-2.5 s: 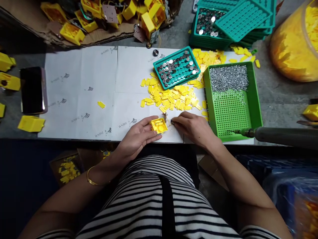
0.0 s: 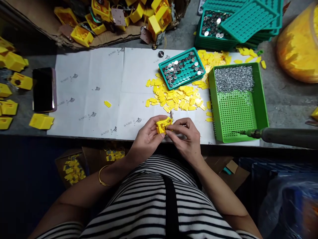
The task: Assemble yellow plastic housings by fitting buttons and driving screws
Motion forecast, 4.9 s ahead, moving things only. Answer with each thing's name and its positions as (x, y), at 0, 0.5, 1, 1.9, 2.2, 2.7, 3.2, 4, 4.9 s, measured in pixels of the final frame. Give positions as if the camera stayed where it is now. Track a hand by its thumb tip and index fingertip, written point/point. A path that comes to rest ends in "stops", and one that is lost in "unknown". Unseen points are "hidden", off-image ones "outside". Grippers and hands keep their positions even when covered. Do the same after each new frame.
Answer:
yellow plastic housing with wired circuit board: (164, 125) (164, 124) (162, 125) (164, 121) (163, 120) (163, 120) (168, 127) (166, 128) (165, 136)
left hand: (167, 133)/(166, 118) (168, 131)/(165, 117) (166, 132)/(165, 117) (167, 126)/(165, 113) (165, 125)/(165, 112) (164, 125)/(164, 112) (171, 133)/(172, 120) (172, 136)/(167, 123) (172, 135)/(173, 129)
right hand: (168, 131)/(166, 126) (169, 131)/(165, 126) (169, 131)/(165, 125) (178, 125)/(176, 122) (179, 127)/(176, 124) (180, 129)/(176, 126) (174, 131)/(173, 128) (173, 137)/(168, 133) (179, 128)/(180, 125)

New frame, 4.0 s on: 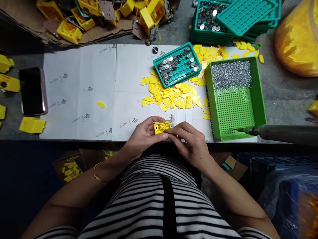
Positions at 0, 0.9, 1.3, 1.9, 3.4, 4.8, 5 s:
yellow plastic housing with wired circuit board: (162, 127) (162, 135) (161, 137) (163, 130) (156, 128) (158, 133) (159, 131)
left hand: (168, 136)/(163, 122) (168, 134)/(169, 128) (169, 133)/(169, 132) (163, 127)/(167, 120) (160, 129)/(158, 119) (157, 138)/(164, 124) (161, 137)/(165, 124)
right hand: (170, 136)/(164, 132) (175, 127)/(176, 124) (179, 123)/(175, 119) (169, 129)/(168, 117) (166, 143)/(162, 141) (162, 134)/(161, 134) (162, 132)/(161, 132)

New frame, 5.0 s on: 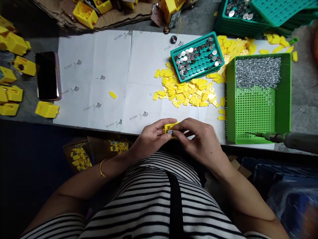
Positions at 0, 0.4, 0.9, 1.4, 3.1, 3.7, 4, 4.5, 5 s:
yellow plastic housing with wired circuit board: (171, 129) (170, 132) (189, 128) (211, 139) (211, 133) (212, 133) (213, 133) (204, 125) (182, 142)
electric screwdriver: (300, 142) (300, 142) (300, 142) hidden outside outside outside outside outside
left hand: (173, 135)/(177, 122) (174, 131)/(176, 121) (191, 128)/(190, 116) (219, 138)/(211, 127) (216, 132)/(212, 121) (218, 133)/(213, 121) (221, 132)/(217, 123) (207, 117)/(211, 121) (186, 127)/(194, 141)
right hand: (175, 130)/(173, 130) (173, 129)/(171, 127) outside outside outside outside/(304, 130) unknown

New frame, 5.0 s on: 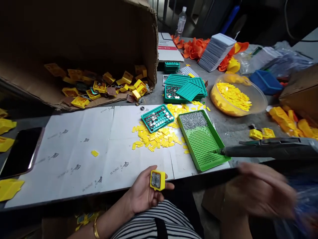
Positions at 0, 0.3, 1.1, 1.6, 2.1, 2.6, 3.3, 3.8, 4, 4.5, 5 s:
yellow plastic housing with wired circuit board: (158, 180) (150, 176) (143, 168) (138, 155) (138, 148) (142, 147) (142, 148) (140, 147) stops
left hand: (158, 164)/(166, 175) (147, 166)/(158, 167) (141, 164)/(149, 160) (140, 158)/(140, 143) (142, 148)/(139, 137) (145, 146)/(139, 140) (143, 147)/(140, 139) (141, 145)/(140, 140) (140, 144)/(141, 137) (142, 148)/(143, 141) (139, 145)/(141, 138)
right hand: (235, 160)/(227, 148) (172, 114)/(170, 115) (166, 115)/(165, 113) (166, 116)/(164, 114) (145, 148)/(145, 145) (149, 148)/(148, 148) (149, 137)/(149, 135) (149, 132)/(149, 132) (144, 142)/(145, 144) (146, 148)/(148, 146) (143, 148)/(143, 141)

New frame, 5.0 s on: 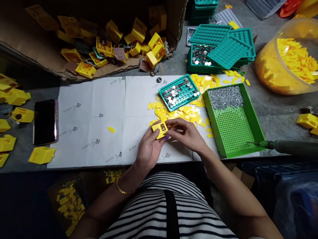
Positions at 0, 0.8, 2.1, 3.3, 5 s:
yellow plastic housing with wired circuit board: (160, 130) (163, 142) (169, 142) (164, 135) (187, 148)
small yellow battery cover: hidden (178, 119) (170, 138) (166, 133) hidden
silver button batteries: (163, 127) (163, 138) hidden hidden hidden
left hand: (161, 127)/(162, 119) (164, 140)/(161, 133) (168, 137)/(171, 133) (163, 139)/(160, 130) (186, 141)/(188, 140)
right hand: (165, 131)/(165, 123) (178, 120)/(177, 119) (176, 143)/(170, 140) (167, 144)/(169, 141) unknown

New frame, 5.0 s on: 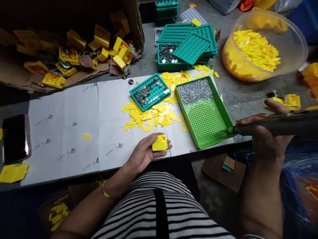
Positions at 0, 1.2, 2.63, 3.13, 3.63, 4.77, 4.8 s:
yellow plastic housing with wired circuit board: (160, 143) (173, 144) (174, 142) (161, 149) hidden hidden hidden
electric screwdriver: hidden (268, 71) (250, 122) (276, 129) (266, 114) (254, 128) (254, 128)
left hand: (157, 135)/(162, 135) (174, 138)/(176, 137) (178, 134)/(178, 138) (163, 145)/(165, 146) (99, 107)/(101, 110) (99, 105)/(109, 110) (98, 109)/(108, 112)

